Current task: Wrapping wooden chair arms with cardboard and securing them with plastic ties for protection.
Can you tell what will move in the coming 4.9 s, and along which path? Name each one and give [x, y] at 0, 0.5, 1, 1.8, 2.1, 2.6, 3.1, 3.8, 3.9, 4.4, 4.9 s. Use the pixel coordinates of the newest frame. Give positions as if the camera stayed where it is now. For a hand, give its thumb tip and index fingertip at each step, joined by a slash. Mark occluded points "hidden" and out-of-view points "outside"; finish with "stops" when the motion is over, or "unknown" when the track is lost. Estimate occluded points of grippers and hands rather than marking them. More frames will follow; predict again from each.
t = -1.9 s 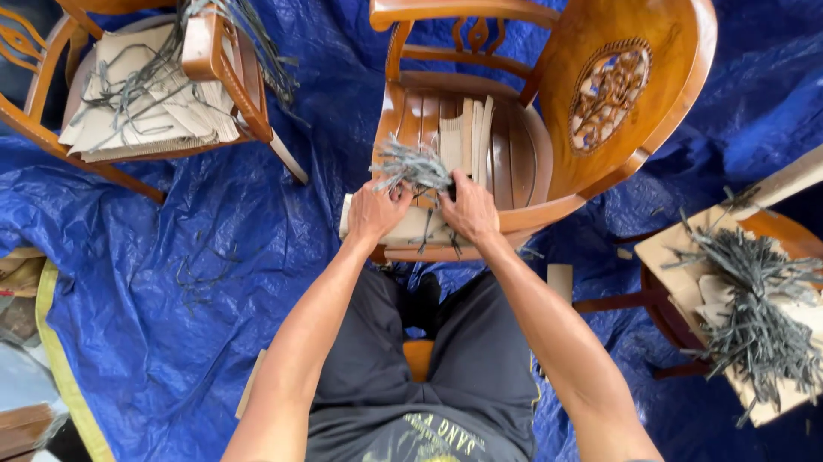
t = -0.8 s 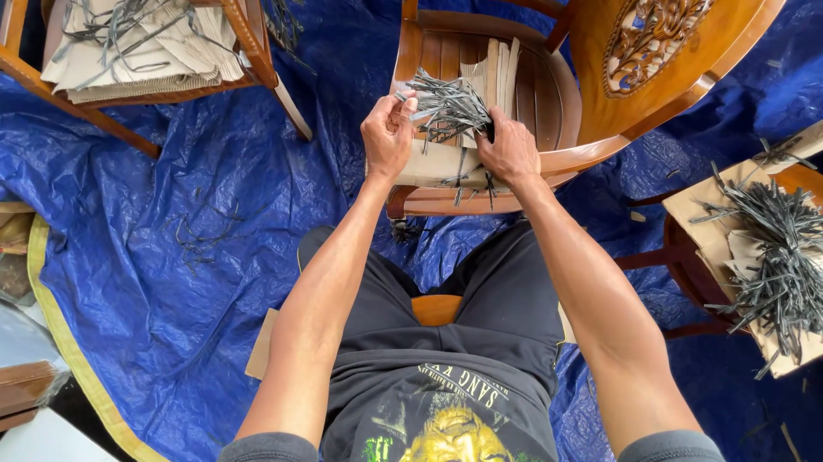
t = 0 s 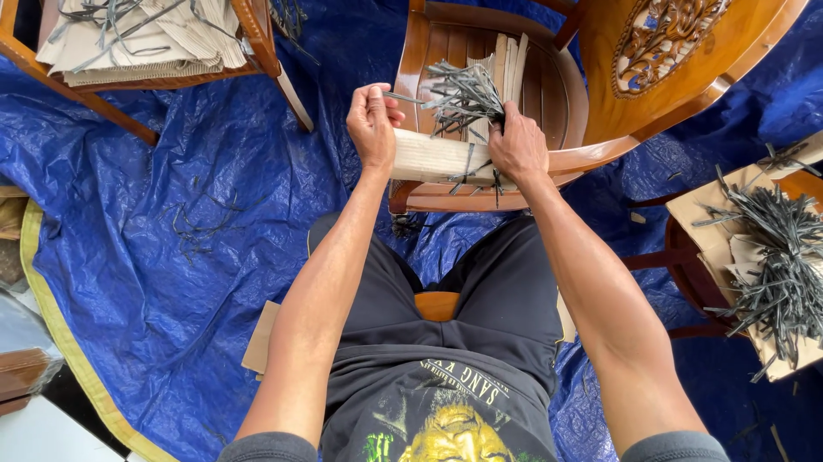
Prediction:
small bundle of gray plastic ties: [476, 100] [538, 73] [540, 69] [543, 104] stops
gray plastic tie: [409, 99] [440, 99] [437, 97] [432, 114] [434, 114] [441, 111] [434, 119] [419, 145] [417, 141] [438, 128] [440, 137]
left hand: [376, 87]/[391, 89] [346, 92]/[361, 92] [335, 96]/[350, 95] [426, 96]/[425, 99] [428, 97]/[422, 98] [429, 204]/[424, 196] [439, 191]/[440, 190] [420, 156]/[406, 160] [425, 147]/[410, 147] [449, 110]/[434, 115] [434, 157]/[430, 147]
right hand: [496, 123]/[505, 119] [530, 99]/[542, 105] [533, 103]/[552, 98] [442, 130]/[436, 120] [439, 122]/[442, 119] [434, 122]/[441, 140] [431, 120]/[438, 138] [430, 135]/[431, 132] [433, 137]/[434, 132] [439, 156]/[435, 152] [437, 151]/[442, 158]

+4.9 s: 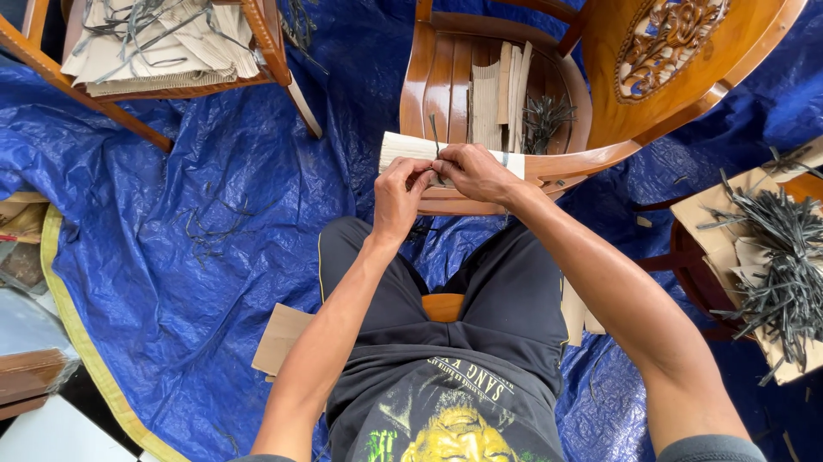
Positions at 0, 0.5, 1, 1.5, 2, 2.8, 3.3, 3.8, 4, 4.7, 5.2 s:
gray plastic tie: [437, 151] [432, 177] [433, 180] [439, 184] [445, 188] [435, 186] [445, 186] [437, 187] [441, 186] [434, 178] [433, 163]
left hand: [432, 171]/[428, 161] [426, 190]/[421, 194] [434, 192]/[426, 174] [439, 187]/[433, 185] [430, 188]/[438, 202] [418, 196]/[422, 195] [432, 199]/[435, 205] [431, 197]/[434, 204] [430, 198]/[434, 204] [431, 200]/[433, 204] [429, 185]/[430, 186]
right hand: [435, 164]/[440, 171] [432, 173]/[439, 169] [435, 176]/[441, 173] [447, 187]/[445, 181] [453, 199]/[446, 189] [445, 183]/[448, 178] [444, 168]/[456, 170] [443, 187]/[445, 183] [446, 184]/[446, 181] [442, 175]/[444, 174] [439, 162]/[443, 163]

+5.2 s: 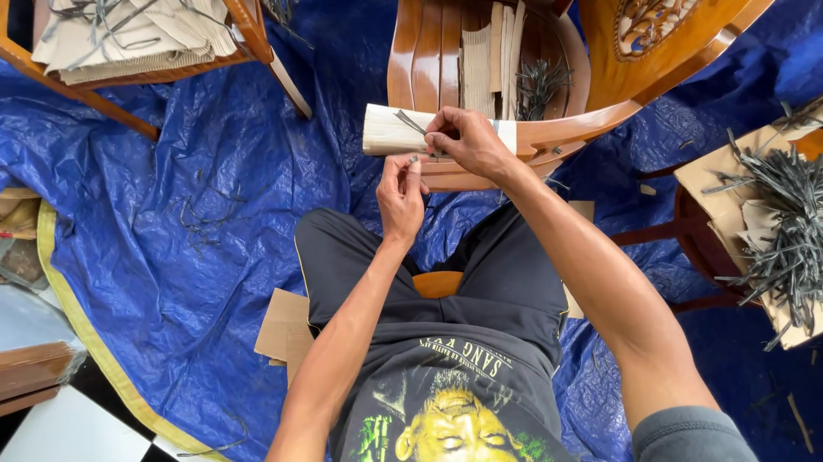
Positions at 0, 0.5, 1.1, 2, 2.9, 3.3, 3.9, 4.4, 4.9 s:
left hand: [417, 162]/[419, 163] [426, 131]/[419, 130] [407, 129]/[418, 117] [426, 149]/[414, 134] [425, 147]/[426, 140] [422, 148]/[418, 145] [420, 155]/[416, 154] [420, 159]/[414, 157] [422, 108]/[415, 111]
right hand: [429, 138]/[433, 139] [427, 142]/[427, 142] [428, 147]/[431, 151] [433, 148]/[435, 140] [432, 143]/[440, 137] [433, 139]/[442, 136] [440, 132]/[449, 136] [445, 120]/[452, 124] [450, 112]/[454, 115]

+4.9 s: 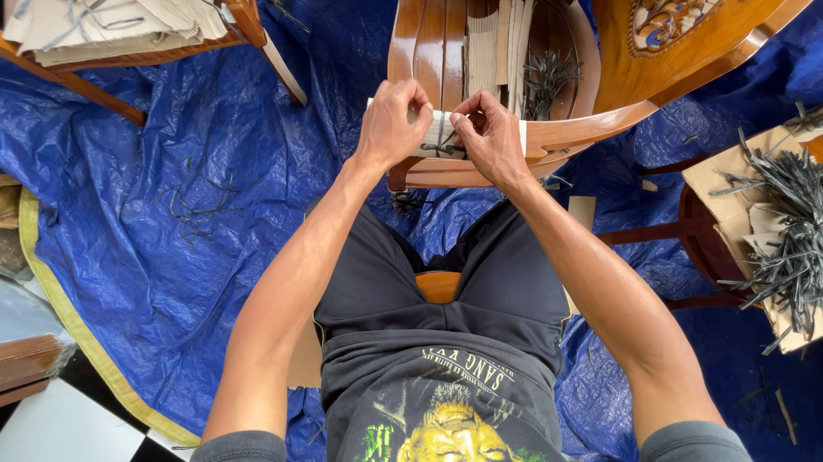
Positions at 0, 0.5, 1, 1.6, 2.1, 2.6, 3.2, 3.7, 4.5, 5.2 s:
small bundle of gray plastic ties: [547, 80] [547, 80] [530, 79] [509, 60] [467, 58] [459, 64] [463, 71] [490, 65] [526, 64] [544, 66]
gray plastic tie: hidden hidden hidden hidden hidden [419, 91] [431, 91] [422, 76] [383, 73] [429, 99]
left hand: [427, 108]/[419, 112] [423, 100]/[415, 108] [417, 93]/[410, 100] [421, 98]/[414, 106] [426, 96]/[417, 97] [415, 97]/[408, 75] [422, 89]/[419, 85] [370, 71]/[375, 79] [319, 86]/[325, 88] [423, 82]/[419, 84]
right hand: [456, 114]/[460, 117] [535, 83]/[532, 79] [525, 135]/[526, 135] [521, 85]/[532, 74] [494, 94]/[495, 87] [487, 94]/[488, 80] [480, 93]/[482, 85] [512, 88]/[517, 79] [543, 88]/[554, 75] [436, 104]/[429, 95]

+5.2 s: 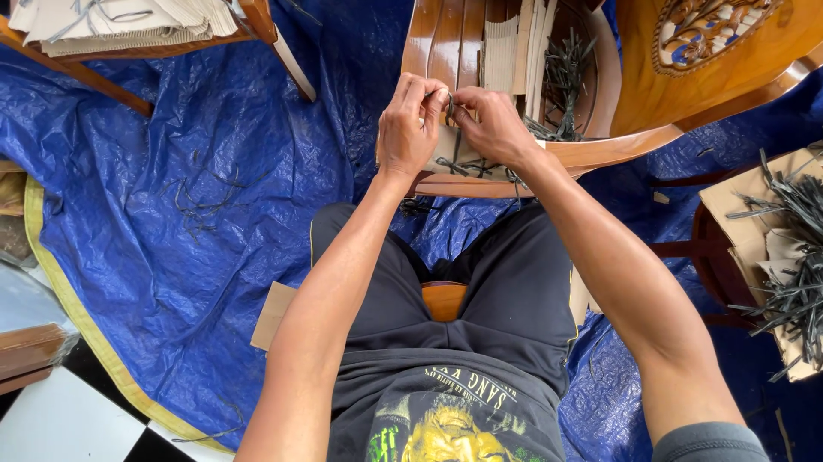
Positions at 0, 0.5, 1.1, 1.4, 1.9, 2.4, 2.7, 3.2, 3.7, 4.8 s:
gray plastic tie: [447, 107] [448, 95] [461, 79] [462, 81] [442, 122] [437, 152] [424, 142] [434, 135] [429, 158] [439, 154]
left hand: [443, 90]/[439, 92] [412, 92]/[407, 76] [419, 158]/[419, 151] [416, 156]/[412, 148] [431, 192]/[426, 197] [437, 192]/[428, 193] [439, 141]/[423, 143] [437, 128]/[426, 123] [426, 157]/[428, 137] [413, 161]/[419, 162]
right hand: [454, 111]/[447, 102] [446, 103]/[447, 102] [448, 105]/[451, 108] [446, 106]/[450, 112] [450, 92]/[447, 104] [446, 120]/[443, 120] [433, 140]/[435, 134] [432, 138]/[434, 141] [438, 164]/[432, 156] [458, 151]/[469, 149]

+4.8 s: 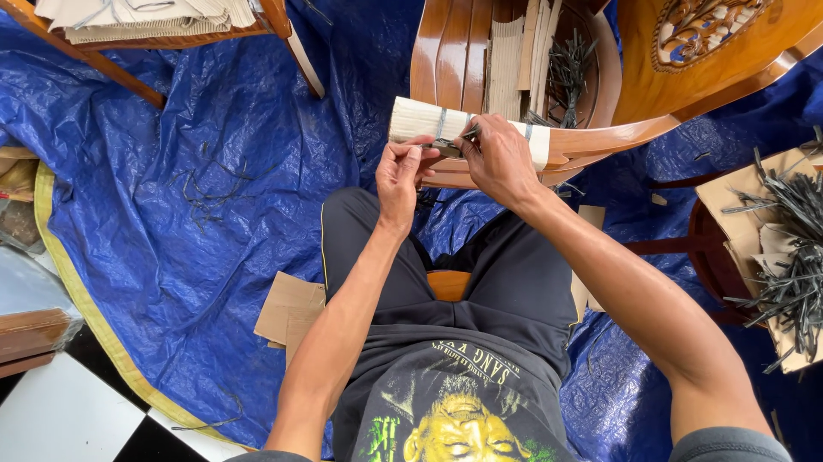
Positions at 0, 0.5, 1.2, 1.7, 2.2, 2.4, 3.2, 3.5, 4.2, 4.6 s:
gray plastic tie: [441, 142] [441, 134] [436, 126] [441, 126] [438, 136] [442, 138] [437, 144] [438, 136] [440, 146] [440, 142]
left hand: [415, 149]/[421, 150] [421, 155]/[423, 161] [420, 153]/[423, 158] [436, 130]/[427, 132] [428, 144]/[424, 140] [428, 143]/[430, 141] [432, 146]/[421, 124] [433, 143]/[423, 126] [427, 140]/[425, 137] [428, 122]/[428, 114]
right hand: [459, 139]/[470, 137] [446, 105]/[456, 107] [442, 124]/[449, 125] [438, 136]/[434, 130] [435, 129]/[439, 131] [435, 133]/[441, 137] [442, 146]/[444, 142] [440, 155]/[446, 139] [448, 158]/[452, 150] [476, 141]/[488, 124]

